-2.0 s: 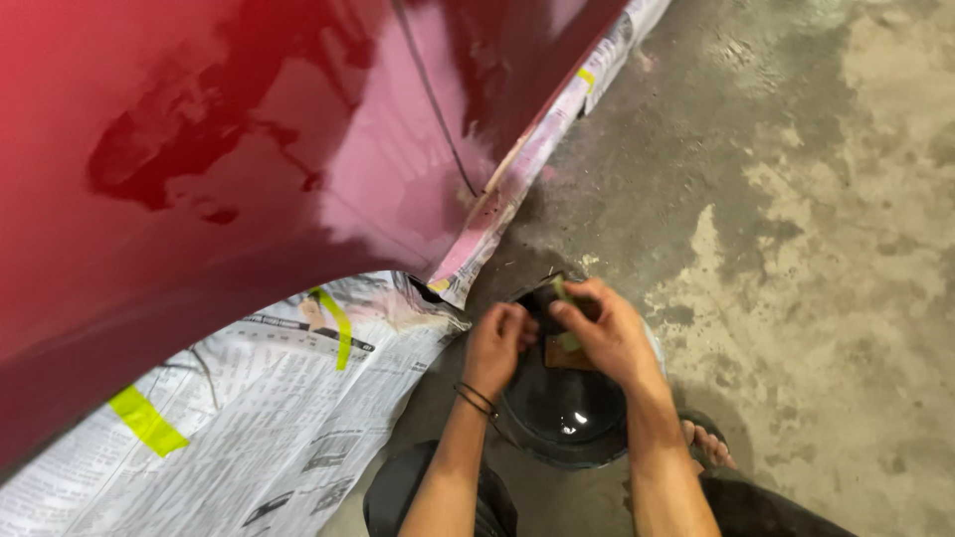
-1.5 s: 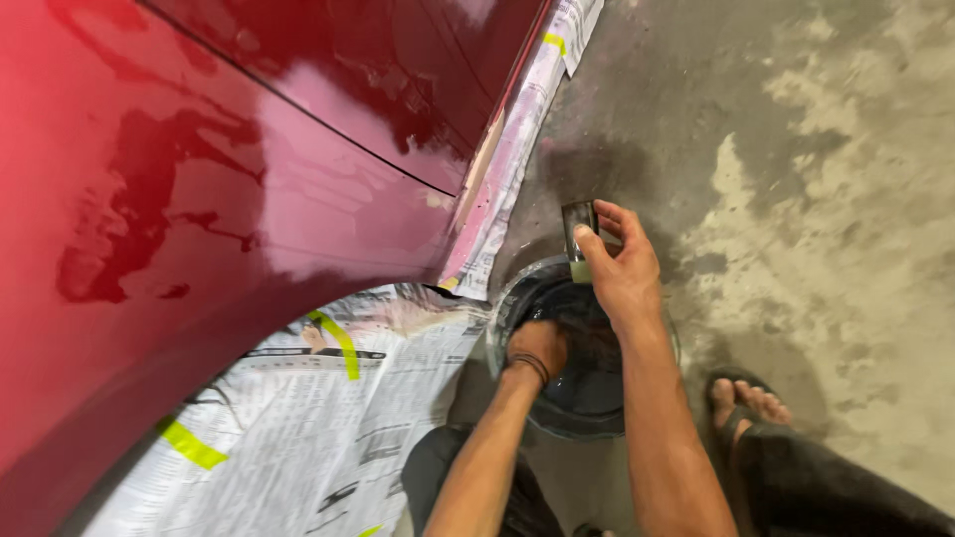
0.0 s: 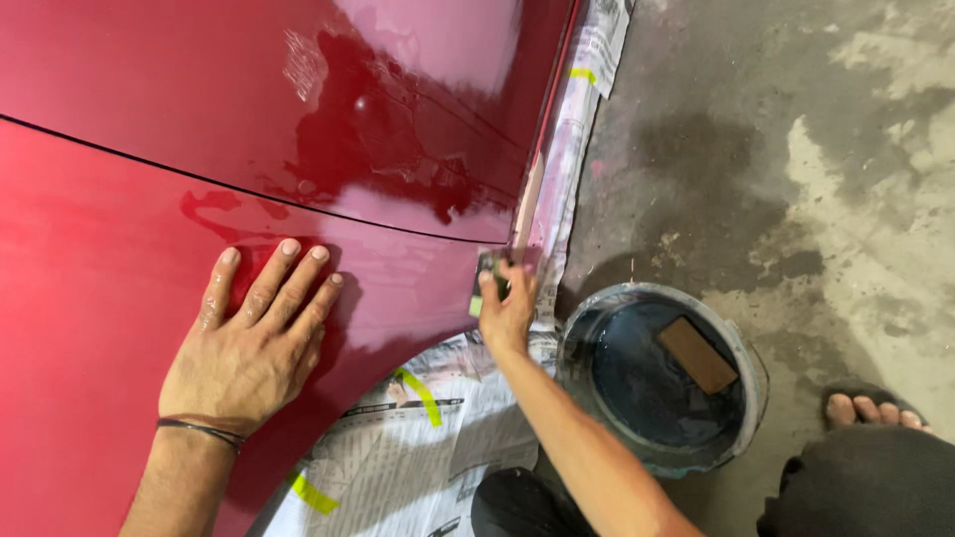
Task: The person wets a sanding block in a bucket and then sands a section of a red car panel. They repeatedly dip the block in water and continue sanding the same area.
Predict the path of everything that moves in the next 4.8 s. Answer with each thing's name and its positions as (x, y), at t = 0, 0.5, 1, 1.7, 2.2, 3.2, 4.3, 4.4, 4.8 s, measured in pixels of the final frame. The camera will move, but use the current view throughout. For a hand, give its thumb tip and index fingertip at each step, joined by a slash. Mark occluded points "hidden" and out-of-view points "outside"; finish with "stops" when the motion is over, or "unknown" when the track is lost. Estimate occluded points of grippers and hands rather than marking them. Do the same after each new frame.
green sanding block: (485, 288) (485, 292) (486, 284) (486, 279) (483, 280) (486, 285) (494, 289) (495, 286) (513, 270)
small dark sandpaper piece: (491, 272) (491, 277) (493, 267) (493, 264) (490, 266) (491, 268) (495, 274) (497, 271) (517, 255)
right hand: (484, 273)/(501, 267) (485, 272)/(503, 268) (486, 269)/(503, 265) (484, 266)/(501, 261) (485, 273)/(501, 266) (487, 264)/(505, 256) (492, 275)/(506, 260) (497, 272)/(511, 257) (511, 262)/(520, 249)

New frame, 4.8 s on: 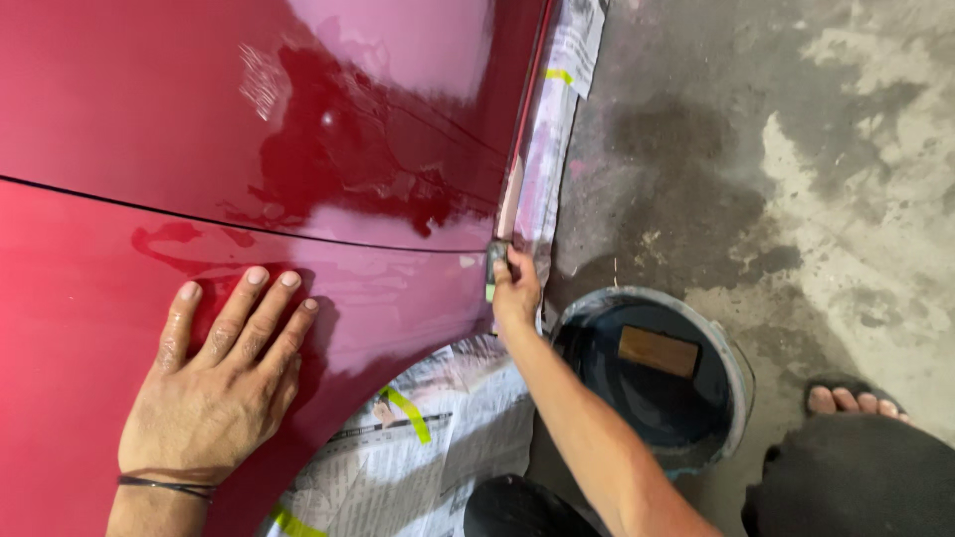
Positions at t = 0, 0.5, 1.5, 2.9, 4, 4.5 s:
green sanding block: (495, 274) (491, 289) (497, 278) (469, 282) (466, 292) (465, 299)
small dark sandpaper piece: (498, 260) (494, 274) (499, 262) (475, 266) (473, 275) (471, 282)
right hand: (493, 266)/(501, 253) (491, 271)/(500, 258) (496, 258)/(501, 249) (465, 266)/(483, 262) (467, 276)/(485, 269) (470, 277)/(489, 270)

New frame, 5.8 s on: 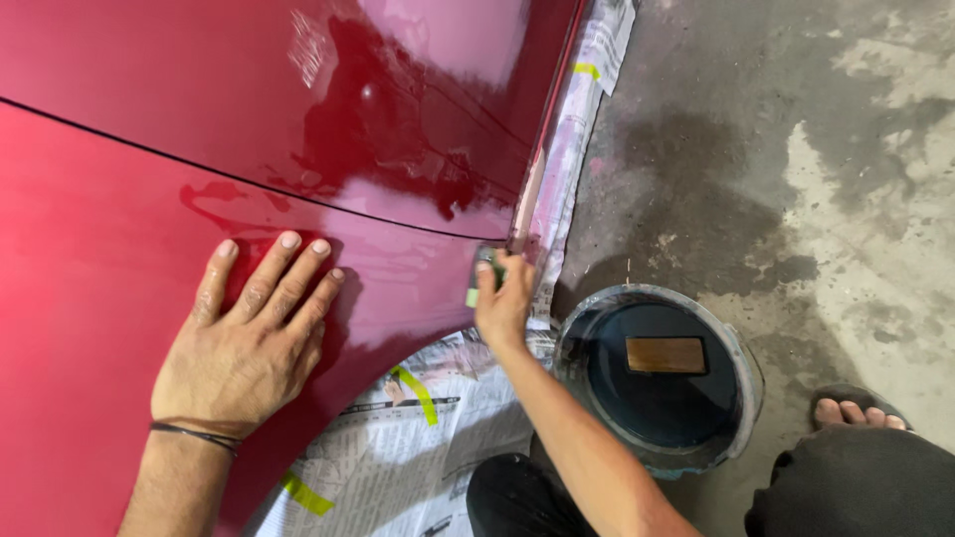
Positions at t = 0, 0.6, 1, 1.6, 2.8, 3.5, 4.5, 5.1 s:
green sanding block: (480, 280) (481, 284) (486, 274) (485, 276) (672, 259) (701, 267) (602, 326) hidden
small dark sandpaper piece: (486, 265) (487, 268) (493, 258) (494, 258) (686, 234) (705, 240) (598, 323) (586, 318)
left hand: (315, 333)/(331, 271) (320, 330)/(332, 267) (319, 329)/(331, 265) (320, 332)/(337, 262) (503, 301)/(506, 247) (588, 361)/(575, 338) (611, 348)/(583, 304) (595, 324)/(579, 305)
right hand: (484, 266)/(499, 263) (483, 271)/(498, 264) (485, 261)/(502, 255) (488, 260)/(506, 257) (690, 238)/(711, 219) (726, 240)/(720, 226) (690, 363)/(702, 335) (687, 355)/(703, 335)

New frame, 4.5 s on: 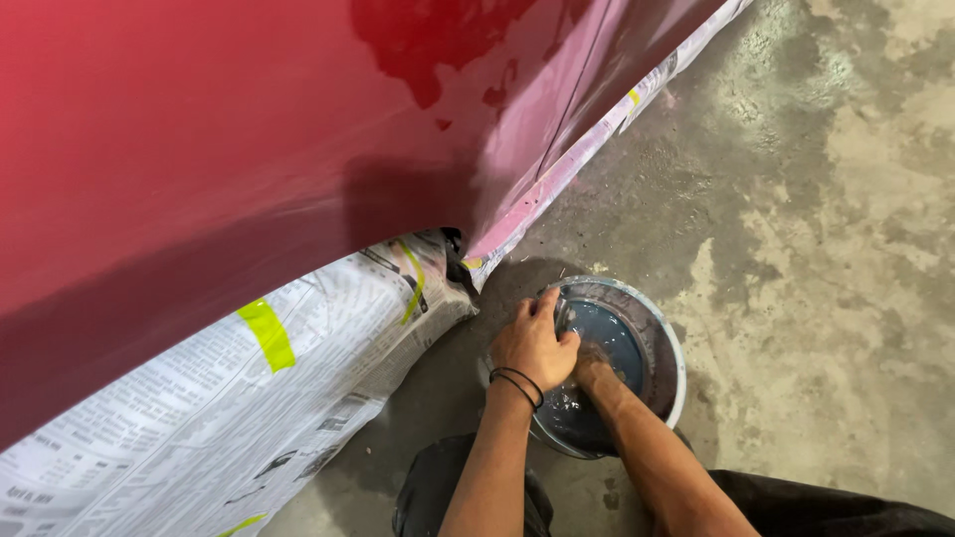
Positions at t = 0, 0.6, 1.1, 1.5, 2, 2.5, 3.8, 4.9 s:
green sanding block: (561, 313) hidden hidden hidden (550, 391) (545, 384) (554, 329) (554, 329)
small dark sandpaper piece: (561, 309) (543, 300) (563, 334) (585, 345) (575, 340) (551, 365) hidden hidden
curled yellow-backed sandpaper: hidden (577, 333) (626, 320) (636, 318) (619, 327) (546, 294) (527, 278) (577, 379)
thin rolled yellow and black sandpaper: hidden hidden hidden hidden hidden hidden (552, 387) (645, 319)
left hand: (567, 335)/(551, 287) (553, 309)/(540, 287) (580, 348)/(563, 319) (590, 365)/(579, 329) (602, 347)/(589, 321) (540, 283)/(537, 281) (540, 286)/(519, 292) (585, 338)/(578, 329)
right hand: (557, 379)/(573, 361) (580, 370)/(591, 360) (604, 352)/(595, 345) (611, 331)/(602, 331) (624, 340)/(616, 331) (568, 335)/(565, 329) (551, 395)/(546, 385) (635, 306)/(626, 317)

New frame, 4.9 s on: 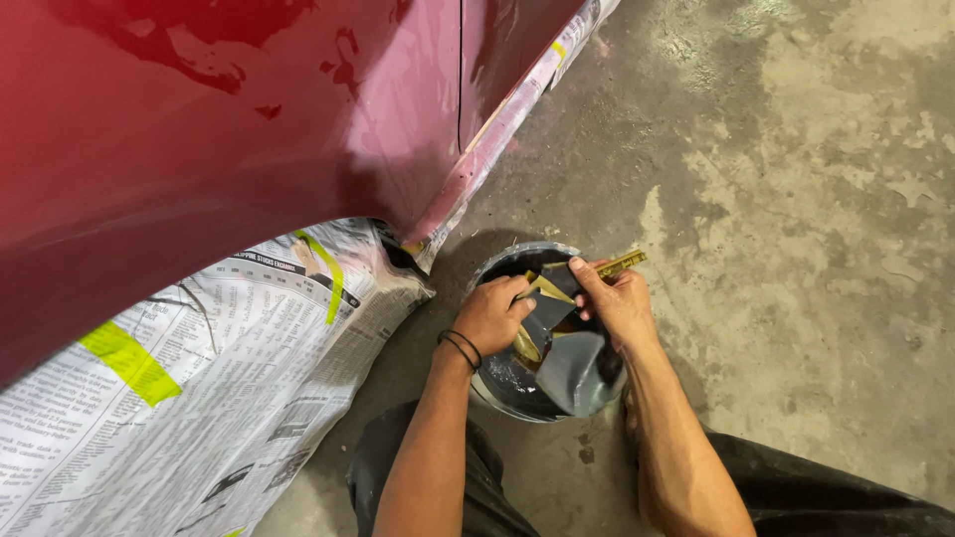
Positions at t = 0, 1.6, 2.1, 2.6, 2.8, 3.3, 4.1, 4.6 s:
curled yellow-backed sandpaper: (527, 345) (468, 333) (468, 333) (468, 333) hidden hidden hidden hidden
thin rolled yellow and black sandpaper: (591, 274) (549, 308) (579, 295) (612, 282) (605, 272) (509, 256) (439, 266) (451, 266)
right hand: (579, 263)/(574, 275) (539, 291)/(540, 292) (527, 278)/(532, 287) (578, 269)/(579, 279) (592, 261)/(583, 274) (521, 365)/(499, 350) (530, 371)/(538, 350) (528, 386)/(535, 370)

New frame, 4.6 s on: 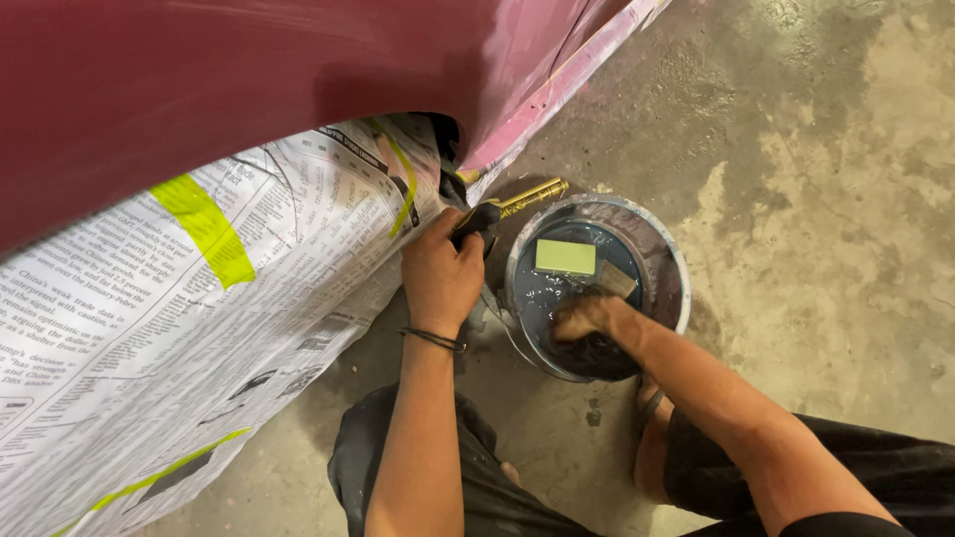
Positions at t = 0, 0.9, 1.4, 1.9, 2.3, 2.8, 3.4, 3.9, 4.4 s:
brown wooden sanding block: (612, 280) (612, 280) (623, 276) (633, 271) (635, 197) (621, 201) (600, 204) (654, 211) (600, 208)
black sandpaper sheet with pink residue: hidden (636, 277) (553, 220) (543, 200) (592, 184) (597, 180) (604, 182) (572, 191) (587, 187)
left hand: (472, 233)/(468, 218) (589, 296)/(556, 245) (540, 211)/(552, 212) (519, 201)/(534, 197) (573, 202)/(588, 166) (577, 208)/(588, 164) (578, 206)/(582, 165) (540, 197)/(559, 181) (543, 197)/(580, 164)
right hand: (548, 345)/(554, 332) (637, 253)/(644, 278) (605, 289)/(607, 278) (652, 264)/(646, 280) (621, 238)/(650, 181) (597, 239)/(632, 190) (601, 239)/(616, 195) (642, 225)/(643, 192) (580, 234)/(620, 189)

